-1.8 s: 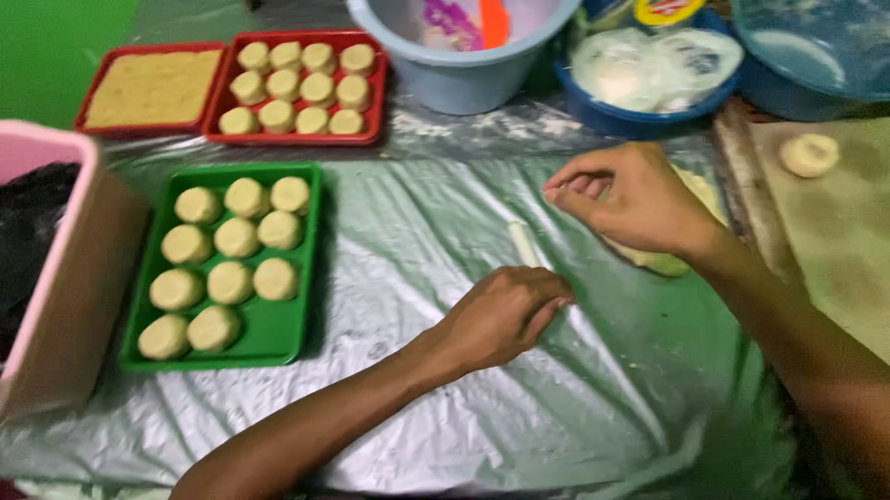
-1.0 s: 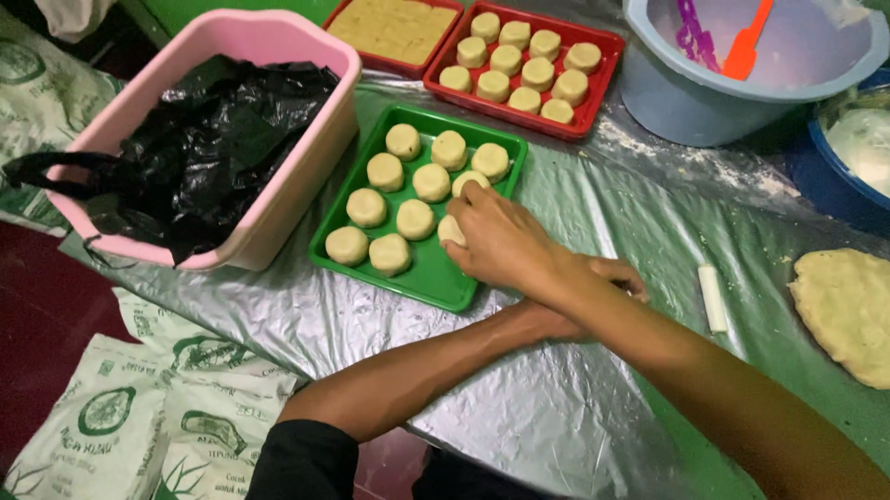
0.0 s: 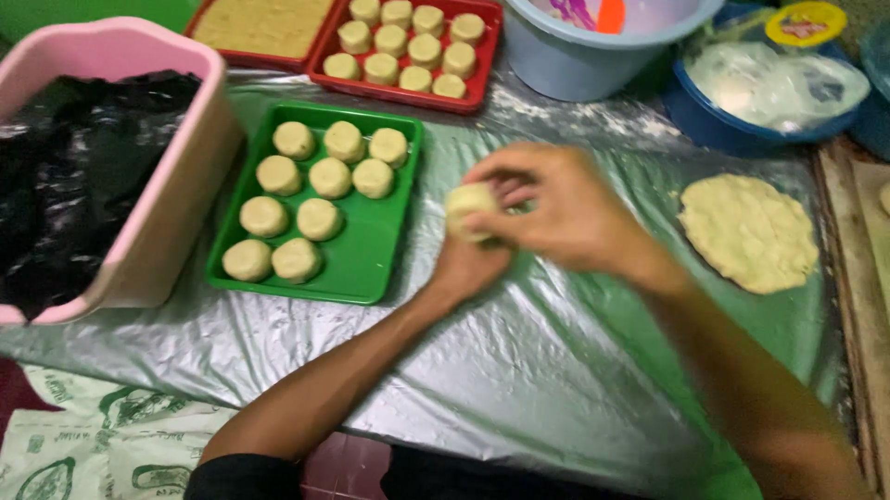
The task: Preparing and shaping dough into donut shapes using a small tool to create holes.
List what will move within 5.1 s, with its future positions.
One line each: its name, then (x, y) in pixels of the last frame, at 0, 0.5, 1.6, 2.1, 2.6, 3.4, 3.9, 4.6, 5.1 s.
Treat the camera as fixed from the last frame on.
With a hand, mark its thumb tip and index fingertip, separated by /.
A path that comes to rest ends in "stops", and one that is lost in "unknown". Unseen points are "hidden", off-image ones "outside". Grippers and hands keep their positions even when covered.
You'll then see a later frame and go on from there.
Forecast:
small white stick tool: hidden hidden (578, 213) (560, 228) (564, 235) (558, 236) stops
round dough piece: (471, 210) (554, 250) (542, 248) (549, 250) stops
left hand: (516, 195)/(502, 170) (541, 241)/(540, 211) (553, 266)/(543, 225) (558, 272)/(551, 223) (542, 250)/(557, 222) (556, 248)/(561, 231) stops
right hand: (465, 227)/(469, 178) (547, 248)/(548, 225) (587, 219)/(586, 186) (571, 237)/(570, 206) (573, 224)/(569, 216) (570, 235)/(568, 219) (561, 233)/(562, 218) stops

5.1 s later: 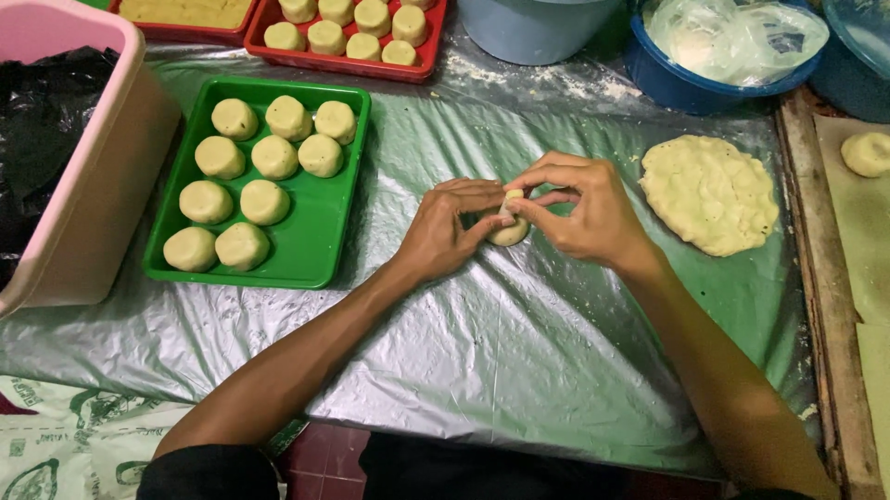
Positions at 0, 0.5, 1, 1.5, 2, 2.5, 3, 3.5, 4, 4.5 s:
left hand: (512, 221)/(517, 198) (491, 235)/(509, 188) (485, 257)/(504, 191) (507, 221)/(509, 199) (505, 218)/(507, 200) (507, 217)/(507, 201) (501, 219)/(500, 196) (504, 222)/(502, 199) (507, 253)/(505, 201) (507, 253)/(505, 201)
right hand: (511, 204)/(512, 186) (518, 198)/(519, 182) (497, 212)/(504, 195) (503, 205)/(501, 191) (529, 173)/(523, 174) (552, 146)/(553, 132) outside (516, 215)/(495, 186) (512, 204)/(500, 196) (506, 213)/(499, 206)

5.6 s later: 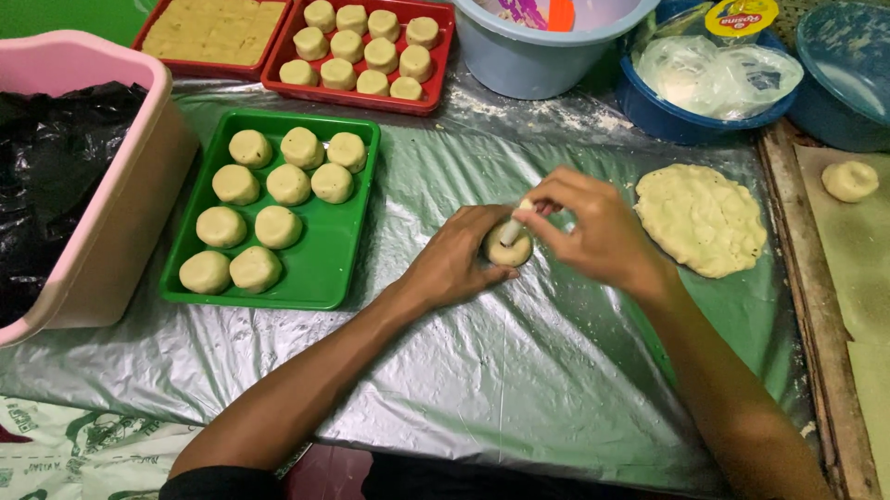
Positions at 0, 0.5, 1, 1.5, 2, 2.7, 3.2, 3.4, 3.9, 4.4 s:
small white stick tool: (516, 224) (550, 219) (556, 255) (545, 254) stops
round dough piece: (509, 244) (510, 245) (508, 246) (510, 247) (517, 229) (525, 229) (546, 211) (615, 203) outside outside
left hand: (512, 277)/(516, 220) (509, 272)/(506, 246) (500, 247)/(498, 231) (498, 244)/(498, 228) (504, 230)/(495, 178) (500, 220)/(498, 185) (519, 224)/(506, 187) (580, 208)/(567, 174) (847, 330)/(881, 314) (857, 363)/(838, 339)
right hand: (523, 215)/(528, 208) (561, 194)/(567, 201) (558, 232)/(569, 231) (523, 245)/(520, 222) (531, 233)/(521, 210) (538, 213)/(525, 206) (547, 200)/(542, 189) (613, 194)/(608, 183) outside outside

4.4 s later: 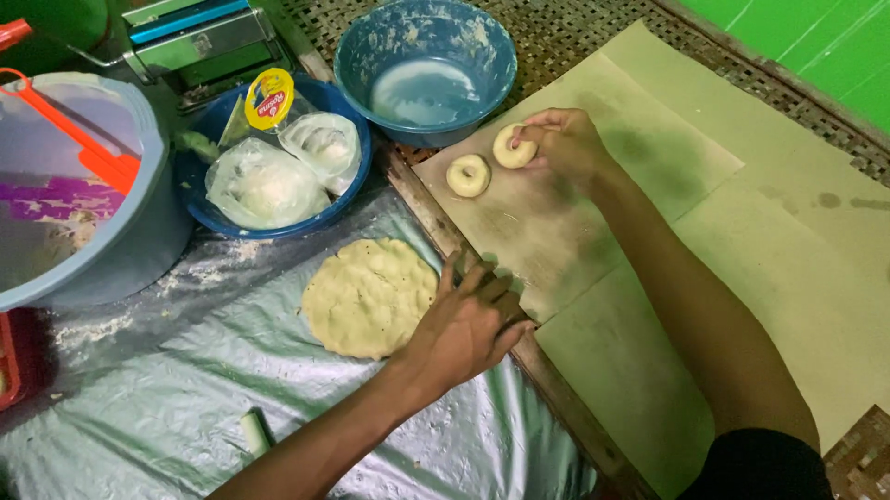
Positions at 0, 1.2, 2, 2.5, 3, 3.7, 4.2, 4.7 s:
round dough piece: (516, 146) (492, 133) stops
left hand: (529, 329)/(514, 308) (441, 420)/(434, 381) outside (163, 492)/(175, 470) (125, 499)/(139, 468) outside/(110, 477) outside/(94, 476) outside/(107, 492)
right hand: (517, 128)/(522, 125) (459, 210)/(452, 208) outside outside outside outside outside outside

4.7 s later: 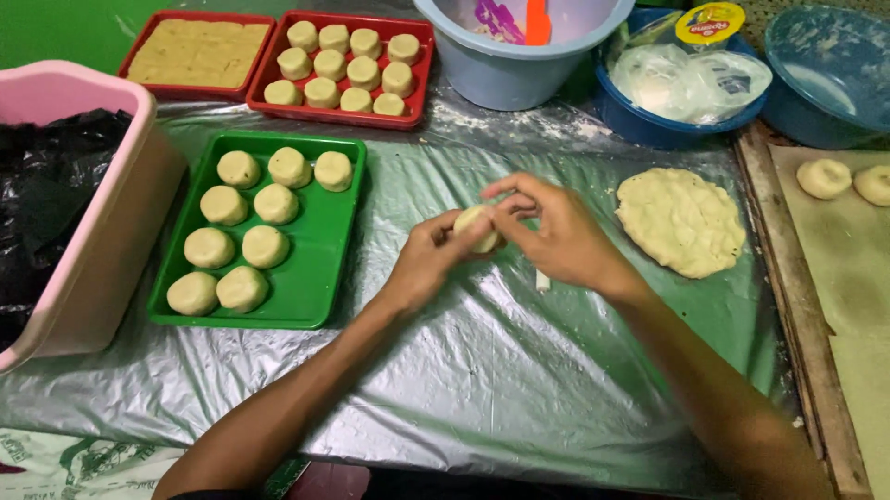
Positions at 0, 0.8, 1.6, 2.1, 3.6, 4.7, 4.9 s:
small white stick tool: (542, 275) (536, 226) (487, 234) (485, 235) (484, 241) stops
round dough piece: (477, 229) (478, 255) stops
left hand: (486, 220)/(494, 222) (499, 255)/(473, 217) (493, 273)/(478, 232) (498, 270)/(480, 221) (485, 251)/(490, 233) (489, 291)/(483, 200) (480, 289)/(483, 200)
right hand: (496, 220)/(484, 192) (530, 223)/(531, 200) (490, 235)/(481, 206) (486, 234)/(478, 207) (481, 240)/(478, 224) (476, 239)/(476, 225) (472, 241)/(478, 226)

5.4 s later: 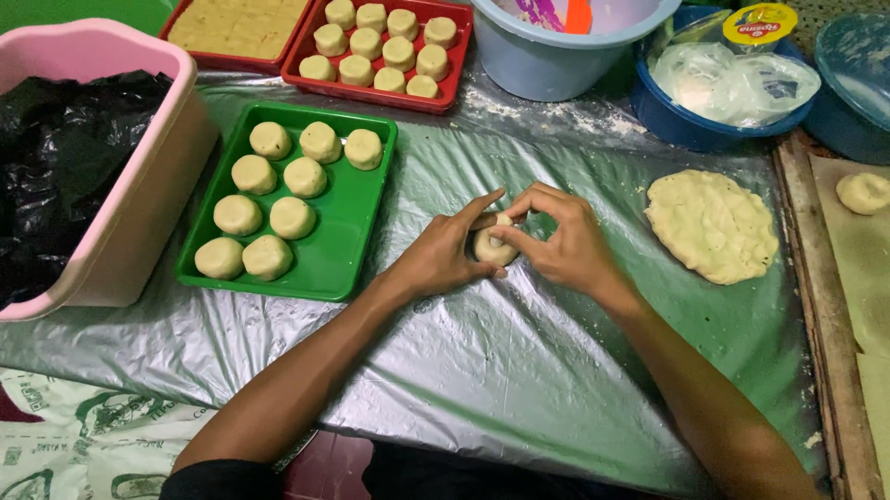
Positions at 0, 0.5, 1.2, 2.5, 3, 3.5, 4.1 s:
small white stick tool: (501, 229) (502, 230) (532, 208) (538, 253) stops
round dough piece: (495, 246) (496, 245) (497, 246) (500, 248) (600, 164) outside outside
left hand: (498, 279)/(505, 192) (498, 278)/(505, 193) (500, 279)/(491, 239) (496, 249)/(494, 203) (587, 156)/(553, 110) (873, 330)/(865, 320) (872, 362)/(870, 342)
right hand: (492, 232)/(503, 219) (493, 232)/(510, 218) (544, 179)/(539, 175) (511, 246)/(510, 232) (610, 152)/(609, 138) outside outside

